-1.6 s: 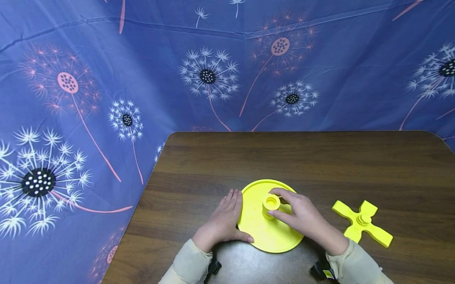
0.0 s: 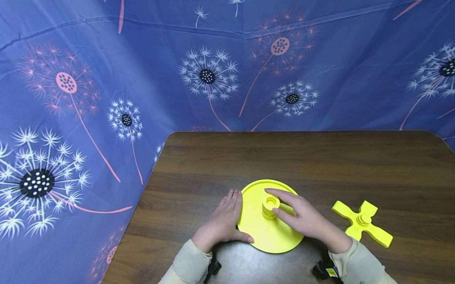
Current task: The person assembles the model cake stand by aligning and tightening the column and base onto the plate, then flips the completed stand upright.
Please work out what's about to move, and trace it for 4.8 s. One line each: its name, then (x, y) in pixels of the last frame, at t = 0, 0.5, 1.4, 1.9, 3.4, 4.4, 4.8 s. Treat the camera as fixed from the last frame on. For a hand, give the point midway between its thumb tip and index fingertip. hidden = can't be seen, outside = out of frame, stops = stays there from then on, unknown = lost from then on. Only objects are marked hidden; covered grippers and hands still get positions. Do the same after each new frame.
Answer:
right hand: (274, 201) (274, 204) (275, 207) (274, 201) (275, 205) (275, 205) (290, 206)

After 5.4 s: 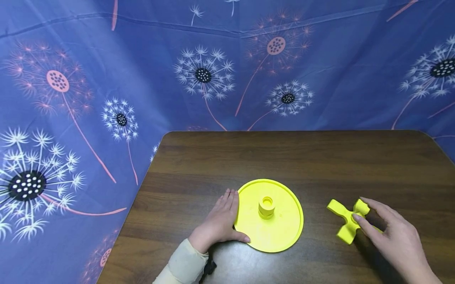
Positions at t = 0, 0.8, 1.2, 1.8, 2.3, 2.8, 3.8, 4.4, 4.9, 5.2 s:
yellow cross-shaped base: (355, 219) (357, 221) (358, 221) (353, 217) (345, 211) (313, 203) (269, 197) stops
right hand: (364, 210) (382, 236) (382, 236) (381, 225) (364, 212) (326, 198) (269, 204) (261, 209) (261, 205) (285, 185)

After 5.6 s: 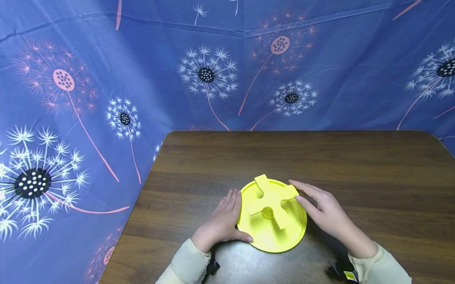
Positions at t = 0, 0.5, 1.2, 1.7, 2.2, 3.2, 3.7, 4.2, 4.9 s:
right hand: (298, 191) (304, 208) (291, 228) (298, 217) (303, 194) (295, 223) (286, 229) (301, 212) (304, 203)

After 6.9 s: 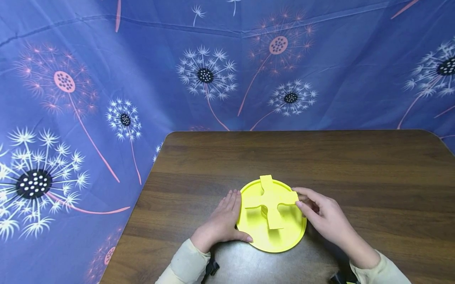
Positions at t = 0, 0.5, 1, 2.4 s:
right hand: (299, 199) (299, 216) (293, 225) (293, 230)

